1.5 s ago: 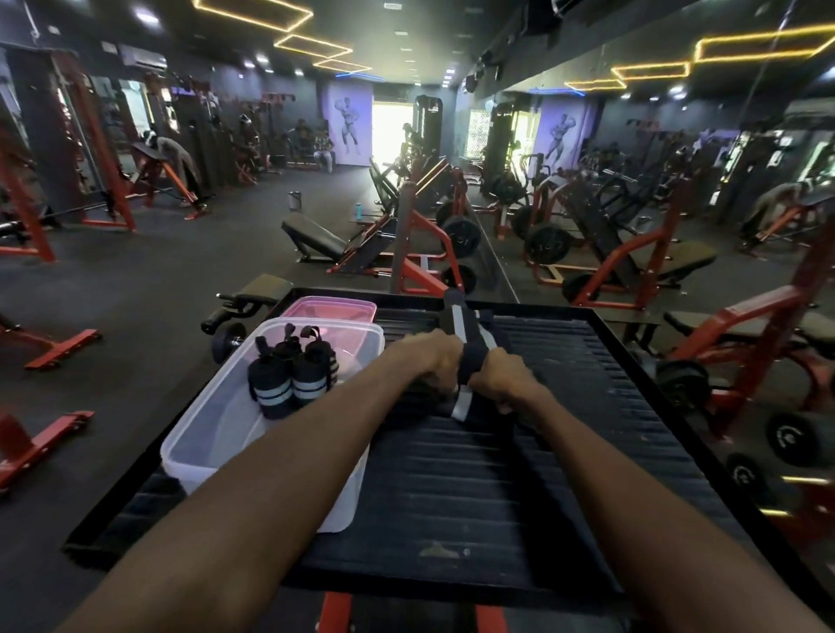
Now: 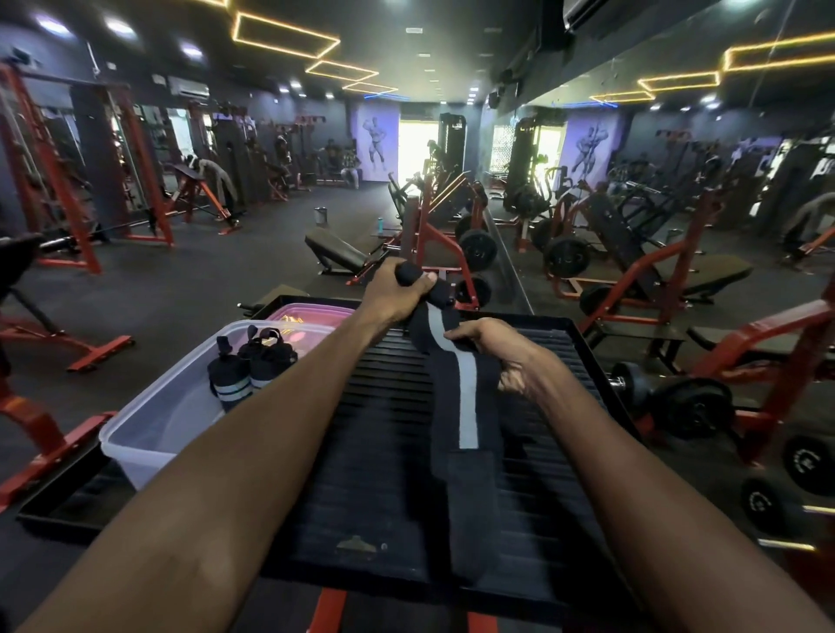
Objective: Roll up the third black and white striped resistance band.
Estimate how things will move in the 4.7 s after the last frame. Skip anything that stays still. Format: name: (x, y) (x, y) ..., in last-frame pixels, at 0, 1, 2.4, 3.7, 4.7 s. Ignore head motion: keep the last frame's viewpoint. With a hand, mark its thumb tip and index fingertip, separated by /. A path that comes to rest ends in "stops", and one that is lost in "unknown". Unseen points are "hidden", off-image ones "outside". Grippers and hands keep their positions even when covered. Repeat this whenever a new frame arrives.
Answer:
black band with grey stripe: (463, 392) (434, 453) (441, 445) stops
left hand: (434, 280)/(416, 277) (440, 354)/(437, 373) (450, 361)/(453, 356) (447, 365)/(451, 351) (442, 365)/(447, 351)
right hand: (444, 341)/(428, 343) (445, 359)/(446, 371) (459, 357)/(457, 359) (460, 362)/(460, 358) (479, 363)/(478, 352)

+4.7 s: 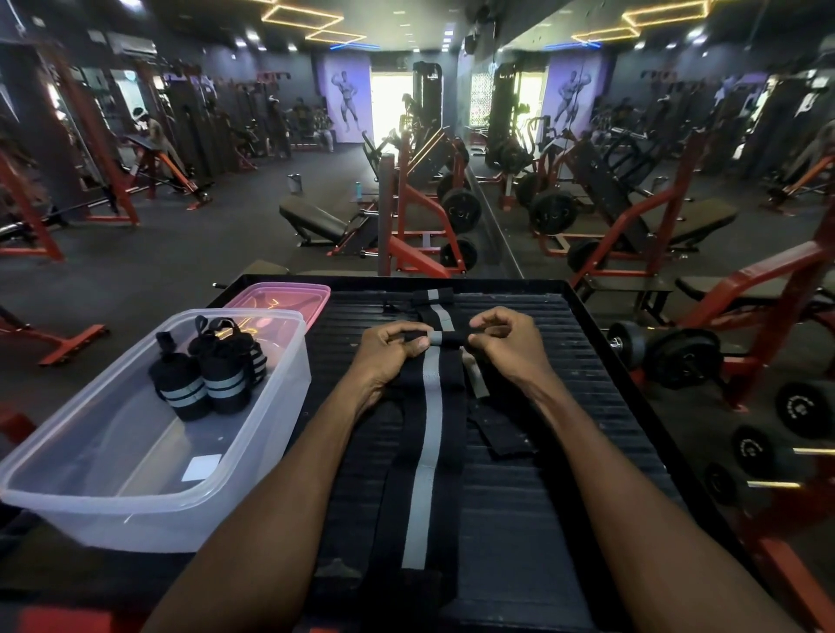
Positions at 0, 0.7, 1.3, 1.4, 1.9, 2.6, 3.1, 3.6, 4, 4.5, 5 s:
black band with grey stripe: (432, 437) (433, 434) (433, 430) (438, 426) (438, 422) (431, 416) (418, 406) (425, 409) (428, 401) (450, 396) (449, 389)
left hand: (428, 346)/(432, 329) (435, 341)/(437, 333) (437, 343)/(442, 328) (440, 342)/(445, 329) (440, 341)/(442, 334) (434, 338)/(436, 336) (425, 328)/(429, 336) (425, 330)/(437, 339) (432, 324)/(438, 333) (443, 329)/(446, 336) (446, 332)/(448, 342)
right hand: (470, 340)/(469, 328) (450, 340)/(450, 334) (450, 332)/(446, 335) (454, 333)/(451, 332) (454, 339)/(453, 336) (449, 339)/(447, 327) (454, 332)/(441, 328) (457, 331)/(444, 321) (455, 341)/(446, 324) (454, 343)/(453, 328) (453, 346)/(450, 329)

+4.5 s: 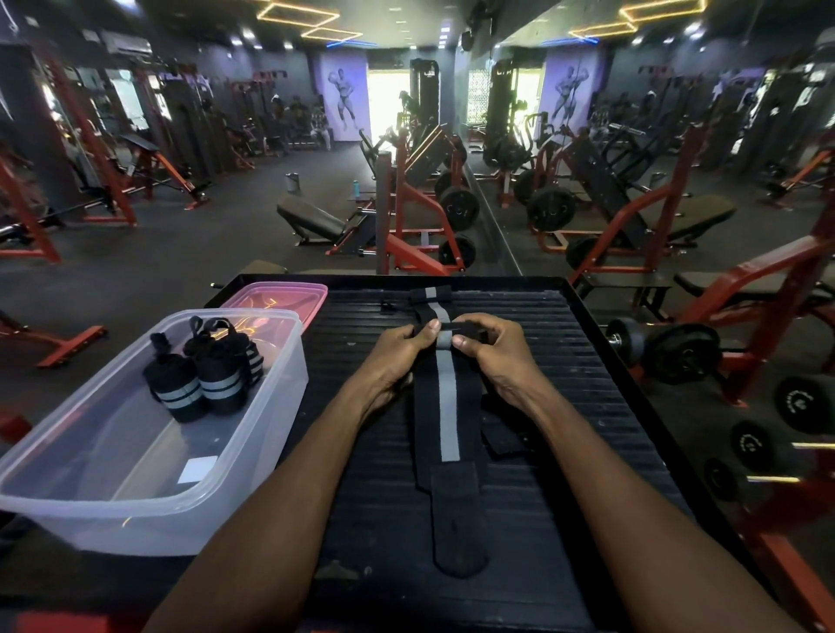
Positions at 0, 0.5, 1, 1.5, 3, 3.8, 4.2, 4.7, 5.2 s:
black band with grey stripe: (447, 394) (447, 387) (449, 378) (445, 348) (446, 340) (448, 340) (448, 335) (441, 333) (440, 333)
left hand: (440, 327)/(443, 334) (443, 330)/(445, 340) (443, 332)/(446, 338) (435, 322)/(442, 339) (442, 335)/(442, 324) (443, 324)/(451, 330) (442, 345)/(446, 321) (430, 331)/(436, 322) (437, 326)/(436, 323)

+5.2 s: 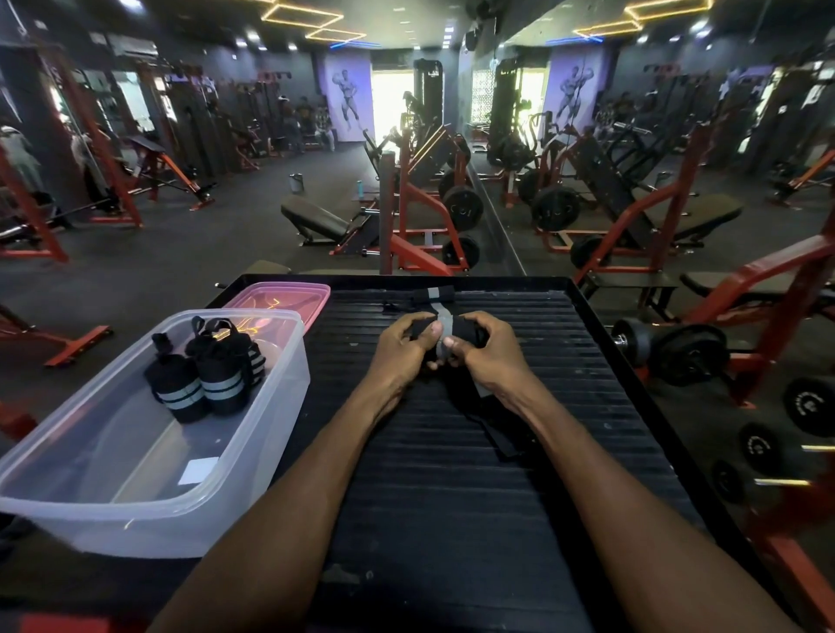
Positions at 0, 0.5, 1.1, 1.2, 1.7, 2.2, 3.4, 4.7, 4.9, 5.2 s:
black band with grey stripe: (444, 334) (420, 345) (381, 362) stops
black band with grey stripe: (475, 384) (459, 347) (460, 366) (462, 365) (494, 373) (488, 375) (461, 439) (465, 437) (470, 433) (472, 430)
left hand: (440, 326)/(439, 324) (426, 324)/(410, 332) (425, 331)/(428, 332) (441, 335)/(439, 342) (462, 361)/(462, 359) (449, 328)/(461, 339) (470, 346)/(472, 342) (461, 330)/(464, 329) (463, 331)/(467, 323) (464, 325)/(465, 321)
right hand: (442, 342)/(448, 331) (462, 341)/(464, 336) (468, 365)/(470, 358) (474, 363)/(468, 356) (493, 346)/(489, 351) (491, 347)/(478, 343) (496, 361)/(490, 352) (472, 340)/(470, 331) (476, 332)/(474, 328) (475, 329)/(472, 326)

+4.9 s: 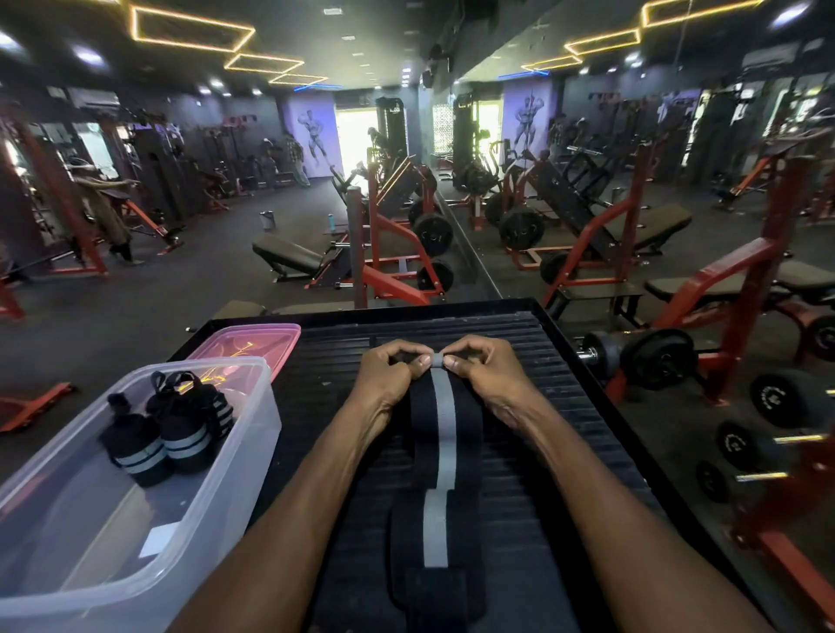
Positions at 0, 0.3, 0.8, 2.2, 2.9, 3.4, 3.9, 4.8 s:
black band with grey stripe: (445, 467) (447, 464) (446, 463) (455, 468) (445, 463) (464, 454) (460, 450) (450, 438)
left hand: (432, 362)/(435, 354) (432, 356)/(432, 353) (426, 359)/(426, 358) (438, 361)/(436, 351) (428, 357)/(428, 345) (425, 344)/(432, 337) (412, 340)/(431, 339) (426, 356)/(428, 351)
right hand: (444, 362)/(442, 358) (443, 359)/(440, 356) (441, 363)/(436, 358) (445, 361)/(436, 355) (437, 354)/(433, 356) (440, 334)/(435, 346) (440, 330)/(449, 339) (445, 361)/(437, 349)

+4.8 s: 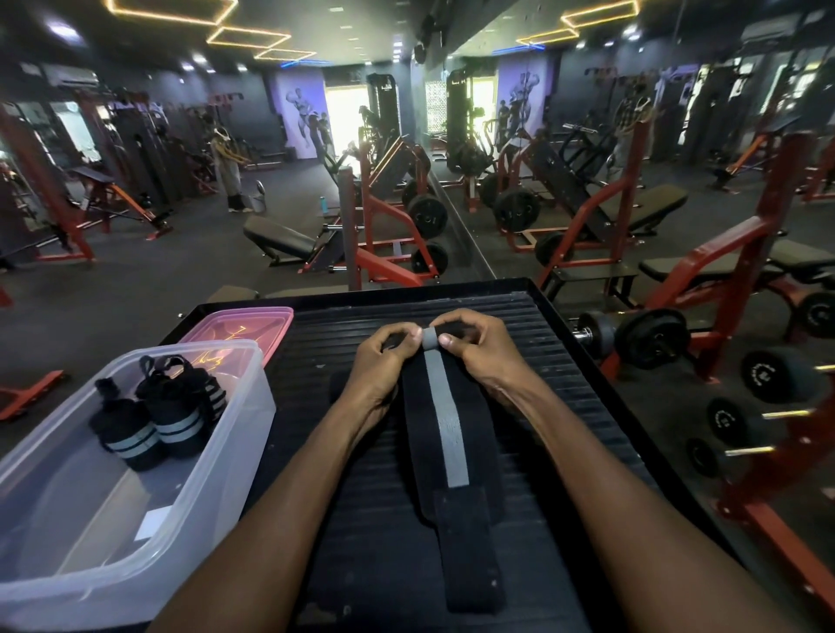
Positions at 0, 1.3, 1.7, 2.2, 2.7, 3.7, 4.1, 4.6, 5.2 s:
black band with grey stripe: (446, 418) (427, 413) (433, 402) (432, 391) (435, 382) (429, 350) (429, 345) stops
right hand: (440, 341)/(432, 329) (426, 328)/(424, 342) (430, 332)/(426, 332) (425, 335)/(426, 330) (429, 331)/(426, 332) (429, 334)/(428, 326) (437, 349)/(432, 327) (432, 346)/(432, 327) (431, 358)/(431, 330)

